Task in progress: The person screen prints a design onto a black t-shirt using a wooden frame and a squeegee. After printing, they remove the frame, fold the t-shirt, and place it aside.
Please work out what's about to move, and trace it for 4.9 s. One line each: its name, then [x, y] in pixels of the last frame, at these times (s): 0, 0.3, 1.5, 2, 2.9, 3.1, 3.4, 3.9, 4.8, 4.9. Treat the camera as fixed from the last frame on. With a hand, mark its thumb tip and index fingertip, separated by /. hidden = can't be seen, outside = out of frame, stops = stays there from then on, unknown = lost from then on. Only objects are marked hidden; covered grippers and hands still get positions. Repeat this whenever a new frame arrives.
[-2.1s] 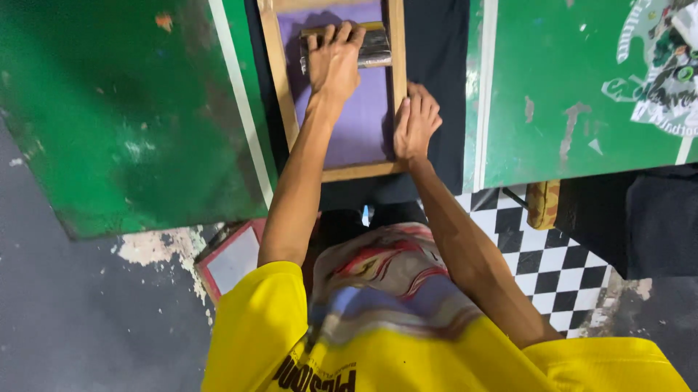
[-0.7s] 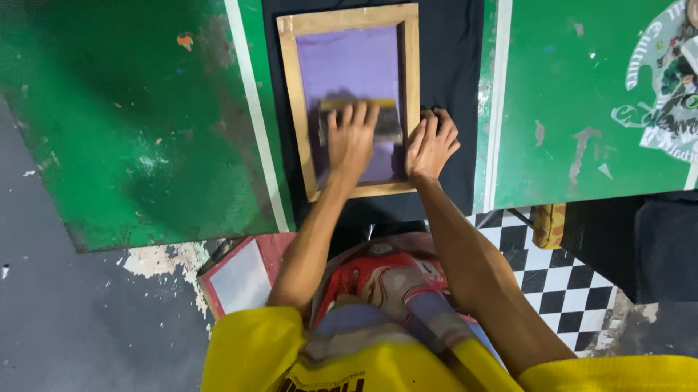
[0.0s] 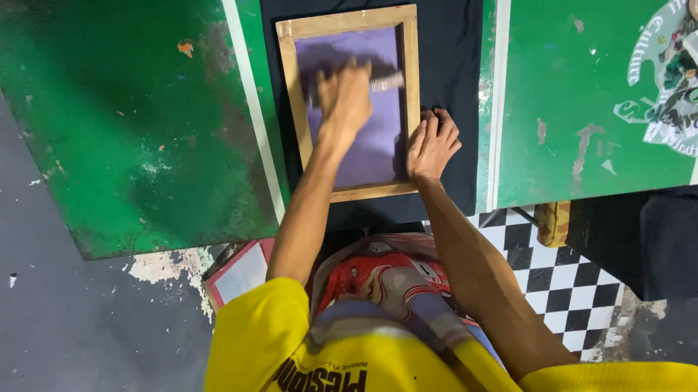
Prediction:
squeegee with yellow blade: [357, 85] [359, 68] [359, 48] [368, 159] [361, 60] [366, 131] [368, 179] [362, 152] [341, 77] [351, 80]
left hand: [355, 97]/[369, 67] [357, 83]/[371, 49] [358, 66]/[377, 37] [374, 161]/[380, 144] [362, 74]/[372, 40] [372, 139]/[378, 113] [374, 188]/[379, 164] [364, 169]/[370, 144] [353, 143]/[357, 93] [352, 160]/[353, 112]

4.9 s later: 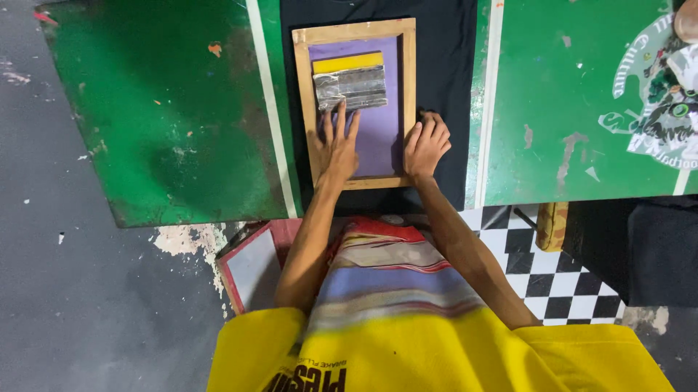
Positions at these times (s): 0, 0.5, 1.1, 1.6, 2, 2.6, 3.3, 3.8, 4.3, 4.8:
small wooden frame with purple screen: [357, 105] [361, 119] [365, 141] [360, 154] [362, 150] [363, 135] [375, 127] [375, 133] [422, 133] [519, 132]
left hand: [354, 157]/[357, 113] [352, 204]/[328, 182] [340, 213]/[322, 197] [329, 221]/[325, 199] [330, 217]/[326, 194] [342, 215]/[337, 193] [335, 133]/[322, 125] [331, 131]/[320, 126] [372, 137]/[364, 138] [476, 133]/[465, 132]
right hand: [419, 123]/[426, 113] [390, 213]/[398, 177] [402, 219]/[404, 202] [400, 232]/[408, 213] [401, 229]/[410, 210] [408, 196]/[422, 182] [412, 148]/[432, 130] [412, 158]/[429, 145] [473, 153]/[484, 138] [563, 150]/[579, 145]

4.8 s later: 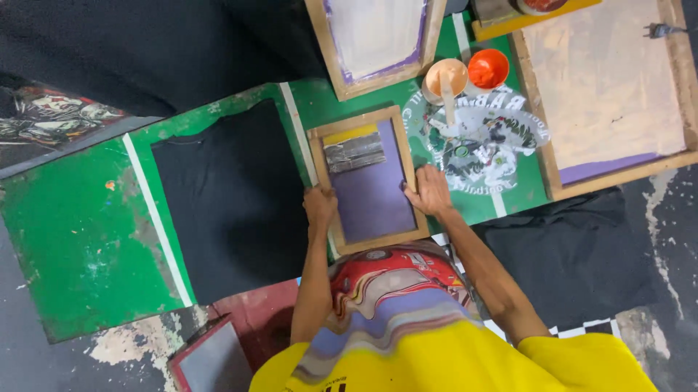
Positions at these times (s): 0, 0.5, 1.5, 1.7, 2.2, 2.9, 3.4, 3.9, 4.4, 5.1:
small wooden frame with purple screen: [368, 181] [375, 174] [330, 250] stops
black t-shirt: [231, 201] [231, 201] [231, 201] [231, 201] [225, 175] [255, 246] [346, 355] outside [426, 368] [438, 365]
pile of black t-shirts: [567, 259] [567, 259] [567, 259] [567, 259] [567, 259] [567, 259] [567, 259] [567, 259] [567, 259] [424, 351]
left hand: [332, 190]/[328, 191] [342, 182]/[331, 183] [193, 216]/[193, 212] [171, 211]/[171, 208] [175, 216]/[159, 210] [172, 227]/[174, 223] [266, 279]/[270, 274] [348, 349]/[354, 338] [384, 343]/[389, 332] [395, 342]/[399, 345]
right hand: [403, 187]/[418, 180] [409, 182]/[424, 173] [261, 226]/[260, 212] [225, 202]/[251, 189] [285, 185]/[296, 183] [346, 279]/[341, 280] outside outside [437, 382]/[450, 384] [444, 321]/[467, 319]

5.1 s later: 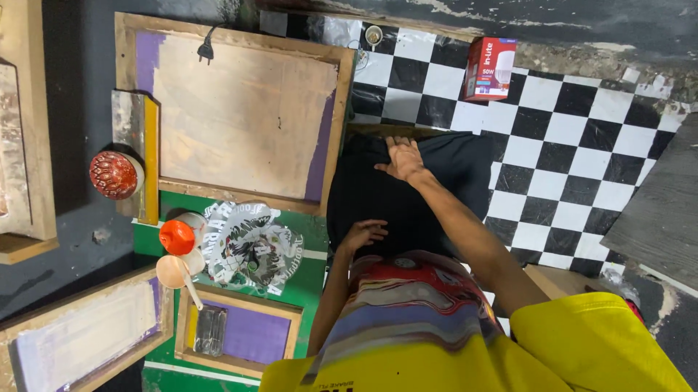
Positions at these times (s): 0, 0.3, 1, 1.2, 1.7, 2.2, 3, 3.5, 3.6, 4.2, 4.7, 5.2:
black t-shirt: [409, 196] [408, 198] hidden hidden hidden hidden hidden hidden hidden outside outside outside
pile of black t-shirts: [409, 196] [409, 199] [397, 225] [402, 251] [294, 304] outside outside outside outside outside stops
left hand: [377, 229]/[387, 224] [376, 225]/[385, 220] [397, 226]/[389, 213] [396, 229]/[386, 215] [331, 305]/[314, 292] outside outside outside outside outside outside outside
right hand: [373, 169]/[387, 138] [381, 175]/[396, 158] [377, 258]/[366, 235] [379, 311]/[350, 288] [338, 349]/[357, 355] outside outside outside outside outside outside outside

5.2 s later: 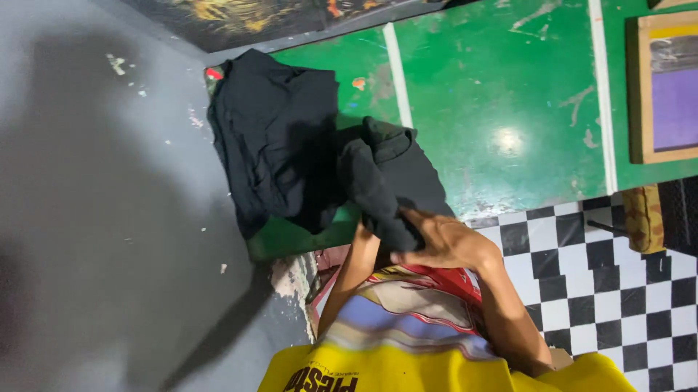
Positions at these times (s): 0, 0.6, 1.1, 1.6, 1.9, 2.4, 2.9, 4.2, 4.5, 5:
black t-shirt: [390, 185] [506, 158] [554, 151] [630, 116] [617, 116] [599, 123] [629, 120] [648, 114] [632, 120] [634, 125]
left hand: [376, 185]/[372, 174] [471, 160]/[461, 148] [505, 134]/[491, 119] [597, 117]/[593, 78] [596, 144]/[597, 126] [589, 154]/[593, 132] [642, 143]/[654, 100] [644, 111]/[644, 102] [598, 87]/[601, 73] [625, 124]/[608, 136]
right hand: [393, 263]/[401, 221] [559, 139]/[560, 140] [624, 131]/[617, 137] [623, 123]/[608, 104] [604, 128]/[599, 129] [598, 146]/[601, 149] [633, 139]/[635, 140] [650, 122]/[668, 86] [647, 128]/[646, 130] [634, 146]/[630, 110]

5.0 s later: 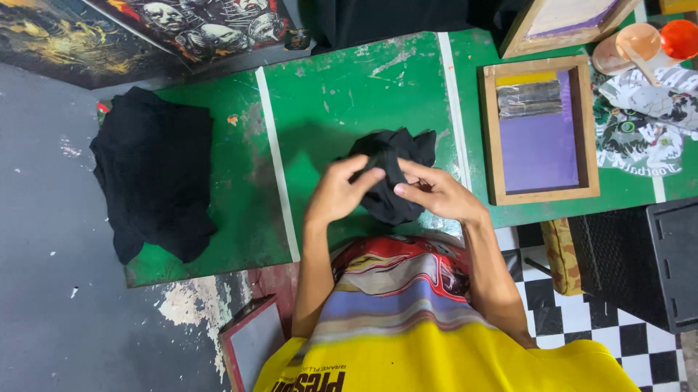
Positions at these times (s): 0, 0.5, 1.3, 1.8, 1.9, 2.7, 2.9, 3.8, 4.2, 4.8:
black t-shirt: [390, 172] [381, 175] [412, 158] [416, 162] [409, 161] [400, 154] [397, 162] [384, 132] stops
left hand: [380, 172]/[366, 184] [362, 147]/[353, 112] [390, 173]/[389, 155] [368, 176]/[370, 152] [358, 177]/[364, 156] [365, 160]/[372, 144] [357, 164]/[385, 157] [371, 187]/[366, 160] [357, 187]/[349, 163] [364, 174]/[337, 155]
right hand: [400, 190]/[387, 159] [400, 188]/[403, 195] [414, 181]/[454, 104] [434, 155]/[482, 99] [437, 153]/[445, 120] [421, 192]/[386, 224] [412, 174]/[393, 179] [374, 176]/[390, 167] [381, 161]/[400, 155] [373, 168]/[392, 157]

